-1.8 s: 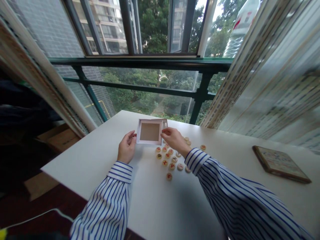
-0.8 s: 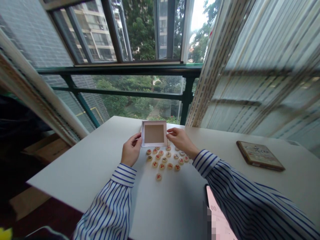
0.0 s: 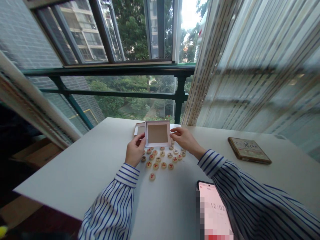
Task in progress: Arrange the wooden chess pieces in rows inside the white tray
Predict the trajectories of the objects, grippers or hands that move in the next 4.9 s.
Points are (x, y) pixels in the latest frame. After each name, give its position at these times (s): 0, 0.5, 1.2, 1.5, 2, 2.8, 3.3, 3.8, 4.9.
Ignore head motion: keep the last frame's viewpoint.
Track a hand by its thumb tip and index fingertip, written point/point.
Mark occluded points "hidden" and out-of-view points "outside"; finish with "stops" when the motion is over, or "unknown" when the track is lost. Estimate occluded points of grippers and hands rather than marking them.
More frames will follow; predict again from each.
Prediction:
white square tray: (158, 134) (166, 134) (177, 136) (181, 137) (189, 141) (201, 147) (207, 152) (208, 156) (210, 162)
left hand: (146, 138)/(145, 134) (154, 138)/(154, 133) (166, 140)/(164, 135) (170, 141)/(168, 136) (178, 144)/(177, 138) (192, 150)/(191, 144) (195, 153)/(197, 148) (196, 156)/(200, 151) (197, 162)/(200, 158)
right hand: (171, 134)/(169, 132) (179, 135)/(178, 132) (191, 139)/(188, 135) (195, 140)/(192, 136) (204, 144)/(201, 139) (217, 150)/(213, 146) (222, 155)/(219, 151) (223, 160)/(220, 155) (227, 168)/(222, 161)

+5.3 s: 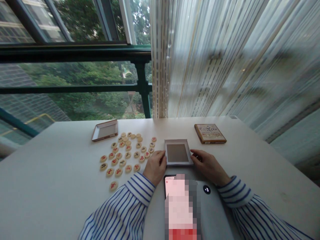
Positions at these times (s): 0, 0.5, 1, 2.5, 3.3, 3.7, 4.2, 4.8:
left hand: (166, 157)/(168, 151) (165, 157)/(168, 152) (165, 158)/(167, 152) (165, 159)/(167, 152) (166, 160)/(169, 153) (166, 160)/(169, 153) (165, 160)/(168, 153) (159, 152)/(161, 146)

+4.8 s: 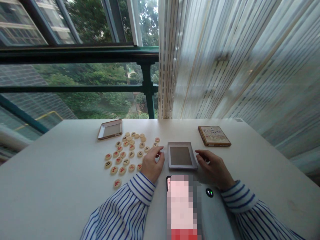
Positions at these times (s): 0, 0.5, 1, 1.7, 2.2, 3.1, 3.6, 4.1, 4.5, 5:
round wooden chess piece with black character: hidden hidden hidden hidden hidden (158, 144) (166, 142) (174, 145) (176, 146) (177, 145)
left hand: (162, 153)/(164, 147) (158, 134)/(157, 130) (157, 142)/(154, 139) (156, 150)/(153, 148) (156, 150)/(153, 149) (162, 145)/(158, 144) (168, 144)/(166, 141) (175, 148)/(175, 146) (177, 149)/(178, 148) (178, 149)/(179, 147)
right hand: (198, 156)/(195, 152) (196, 141)/(193, 137) (181, 136)/(178, 133) (176, 146)/(174, 145) (175, 148)/(174, 148) (178, 146)/(176, 145) (178, 144)/(177, 145) (180, 144)/(180, 147) (179, 145)/(179, 149) (179, 145)/(180, 150)

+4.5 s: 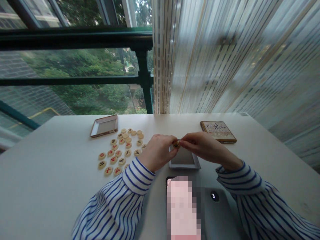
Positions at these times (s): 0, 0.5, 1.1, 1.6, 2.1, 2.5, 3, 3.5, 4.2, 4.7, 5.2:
round wooden chess piece with black character: (177, 144) (178, 143) (179, 140) (180, 141) (181, 142) (179, 141) (181, 141) (182, 144) (190, 149) (194, 156) (194, 160)
left hand: (178, 148)/(178, 146) (179, 147)/(180, 144) (180, 144)/(179, 139) (179, 142)/(181, 138) (179, 141)/(180, 140) (178, 140)/(179, 139) (179, 140)/(178, 140) (177, 140)/(177, 139) (171, 147)/(170, 140) (170, 149)/(171, 141) (170, 150)/(172, 142)
right hand: (180, 142)/(180, 147) (180, 143)/(181, 148) (182, 142)/(182, 146) (183, 140)/(181, 145) (183, 141)/(183, 146) (184, 146)/(178, 139) (183, 146)/(179, 141) (184, 148)/(181, 145) (192, 152)/(190, 151) (197, 158)/(195, 159) (195, 163)/(194, 163)

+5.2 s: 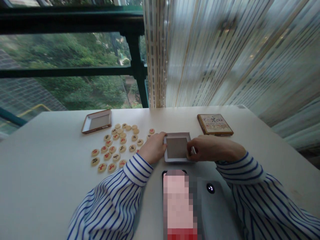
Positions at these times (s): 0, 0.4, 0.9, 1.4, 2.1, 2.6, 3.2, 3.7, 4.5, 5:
left hand: (166, 144)/(168, 136) (165, 144)/(168, 136) (165, 144)/(168, 136) (166, 144)/(168, 136) (166, 144)/(168, 136) (165, 144)/(168, 138) (166, 144)/(169, 138) (166, 144)/(169, 137) (167, 140)/(167, 134) (159, 129)/(159, 124)
right hand: (192, 157)/(191, 156) (192, 158)/(190, 157) (194, 153)/(190, 154) (194, 151)/(189, 154) (195, 152)/(190, 157) (195, 153)/(190, 157) (195, 153)/(190, 156) (196, 151)/(193, 155) (195, 146)/(194, 150) (194, 144)/(195, 147)

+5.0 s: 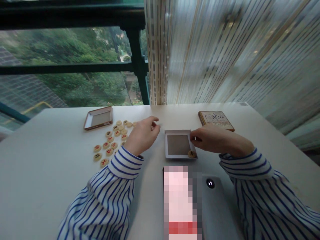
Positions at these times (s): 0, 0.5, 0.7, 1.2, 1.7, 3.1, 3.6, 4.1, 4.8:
left hand: (160, 125)/(160, 121) (158, 120)/(157, 116) (154, 117)/(153, 114) (123, 122)/(124, 119) (95, 137)/(98, 133) (100, 110)/(104, 109) (114, 120)/(118, 118) (119, 125)/(124, 123) (116, 121)/(120, 121)
right hand: (195, 141)/(195, 144) (193, 133)/(190, 133) (192, 131)/(188, 132) (185, 129)/(182, 131) (181, 131)/(178, 131) (156, 122)/(156, 124) (145, 129)/(145, 129) (134, 135)/(137, 133) (136, 133)/(137, 132)

